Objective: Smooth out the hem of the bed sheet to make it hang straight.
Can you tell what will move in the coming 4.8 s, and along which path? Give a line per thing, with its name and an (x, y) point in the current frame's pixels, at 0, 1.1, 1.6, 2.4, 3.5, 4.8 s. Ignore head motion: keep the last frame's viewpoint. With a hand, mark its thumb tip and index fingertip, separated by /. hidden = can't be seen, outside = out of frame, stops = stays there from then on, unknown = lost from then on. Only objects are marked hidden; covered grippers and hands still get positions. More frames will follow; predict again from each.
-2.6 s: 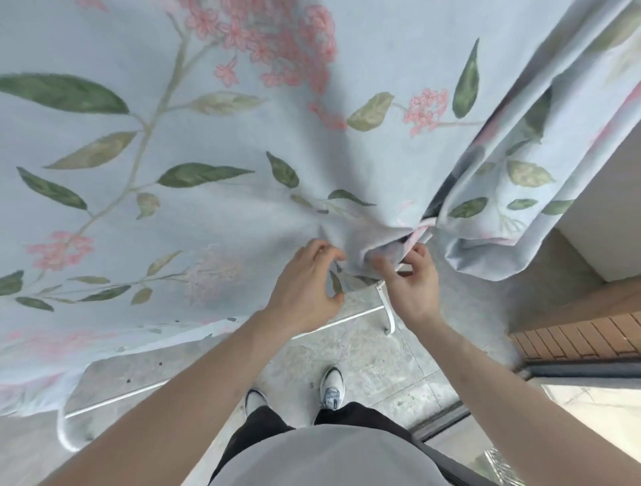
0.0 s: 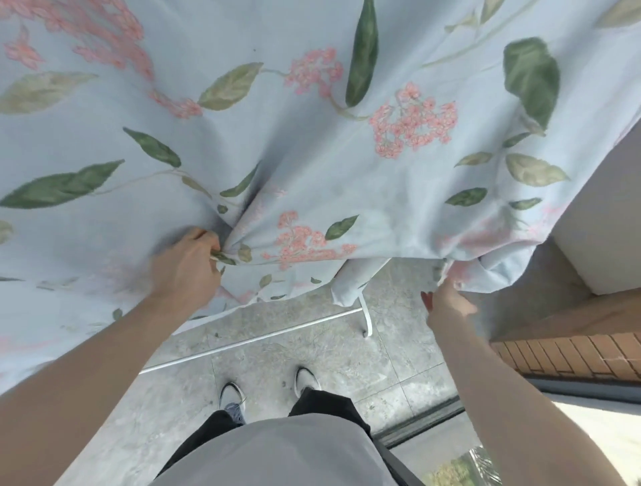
light blue floral bed sheet: (260, 140) (294, 130) (298, 118) (265, 147) (154, 170) (154, 170)
left hand: (205, 266)/(214, 258) (342, 225)/(357, 221) (400, 214)/(379, 234) (353, 279)/(361, 272) (166, 372)/(153, 354) outside
right hand: (457, 278)/(447, 290) (487, 259)/(488, 248) (454, 248)/(431, 270) (458, 277)/(456, 286) (242, 290)/(251, 282) outside

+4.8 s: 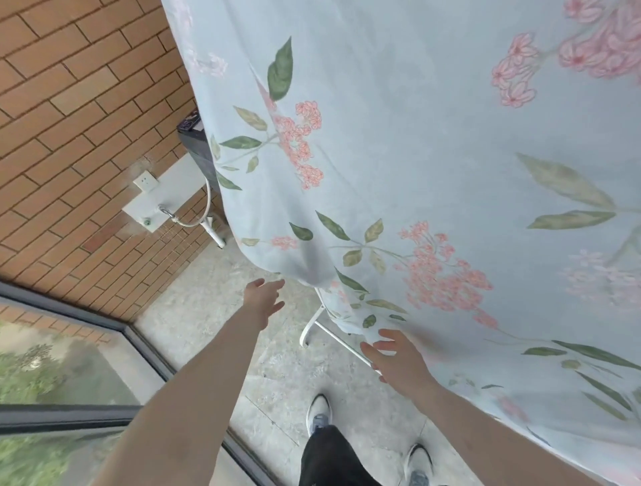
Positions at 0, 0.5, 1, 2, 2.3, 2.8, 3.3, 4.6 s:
light blue floral bed sheet: (441, 200) (404, 186) (372, 188) (341, 190) (343, 190) (366, 191) (450, 206) (445, 226)
left hand: (285, 284)/(265, 284) (268, 249)/(266, 254) (266, 265)/(274, 258) (179, 212)/(178, 216) (174, 219)/(161, 233) (221, 265)/(222, 244) (286, 295)/(272, 293) (378, 313)/(373, 311)
right hand: (362, 343)/(376, 333) (346, 297)/(386, 305) (262, 284)/(270, 280) (295, 282)/(300, 299) (285, 276)/(286, 295) (273, 312)/(285, 295) (398, 384)/(415, 381) (436, 365)/(436, 371)

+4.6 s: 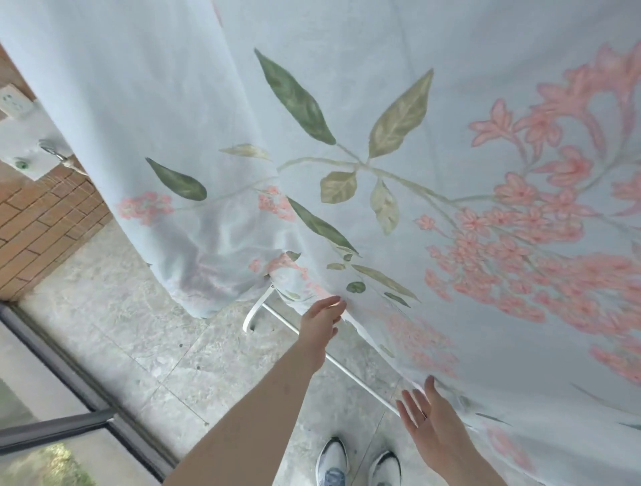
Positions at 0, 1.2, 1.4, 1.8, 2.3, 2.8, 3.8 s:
left hand: (345, 306)/(338, 301) (374, 415)/(346, 410) outside outside outside outside outside
right hand: (421, 380)/(417, 382) (450, 468)/(446, 478) outside outside outside outside outside

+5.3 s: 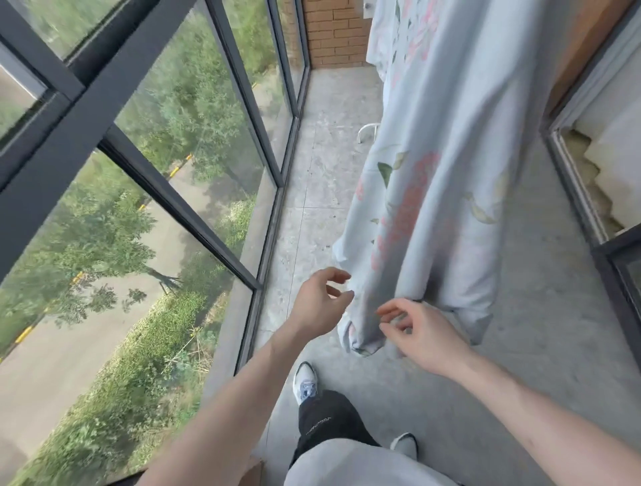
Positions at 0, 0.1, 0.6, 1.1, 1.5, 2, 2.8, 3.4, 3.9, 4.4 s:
light blue floral bed sheet: (441, 160) (441, 160) (441, 160) (441, 160) (441, 160) outside (526, 37) (544, 18) (546, 6) outside
left hand: (350, 290)/(349, 278) (363, 288)/(360, 272) (363, 229)/(363, 237) (404, 162)/(399, 159) (471, 125)/(484, 131) (571, 0)/(546, 3) (422, 34)/(429, 63) (502, 49)/(519, 65) outside outside
right hand: (382, 325)/(378, 317) (395, 320)/(392, 313) (453, 267)/(453, 268) (532, 193)/(541, 166) (549, 142)/(540, 108) outside outside outside outside outside

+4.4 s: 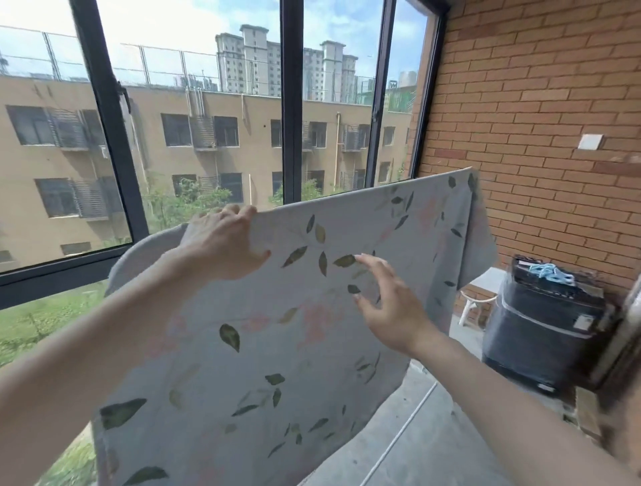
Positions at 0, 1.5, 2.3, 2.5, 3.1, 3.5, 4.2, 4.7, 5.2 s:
light blue floral bed sheet: (311, 321) (367, 263) (387, 245) (389, 246) (396, 242) (402, 234) (401, 240) (396, 242) (407, 238)
left hand: (272, 249)/(257, 209) (438, 184)/(435, 175) (463, 178)/(461, 171) (465, 176)/(464, 171) (469, 178)/(463, 176) (467, 179)/(458, 179) (467, 181)/(458, 180) (465, 182)/(458, 180) (475, 165)/(459, 177)
right hand: (357, 293)/(356, 257) (487, 191)/(490, 176) (488, 184)/(489, 178) (484, 181)/(485, 180) (477, 168)/(478, 170) (463, 181)/(461, 180) (468, 184)/(465, 186) (456, 200)/(453, 201) (481, 177)/(468, 195)

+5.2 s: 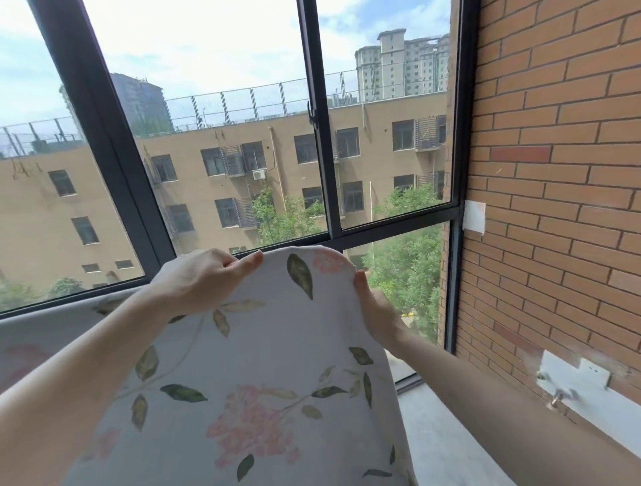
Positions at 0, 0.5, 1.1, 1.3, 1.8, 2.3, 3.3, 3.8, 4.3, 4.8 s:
light blue floral bed sheet: (220, 381) (166, 387) (38, 469) (126, 429) (126, 429) (126, 429) outside outside outside outside
left hand: (263, 250)/(234, 281) (257, 250)/(212, 282) outside outside outside unknown
right hand: (358, 266)/(337, 308) (317, 245)/(314, 230) (218, 267)/(214, 263) (8, 353)/(16, 313) outside outside outside outside outside outside

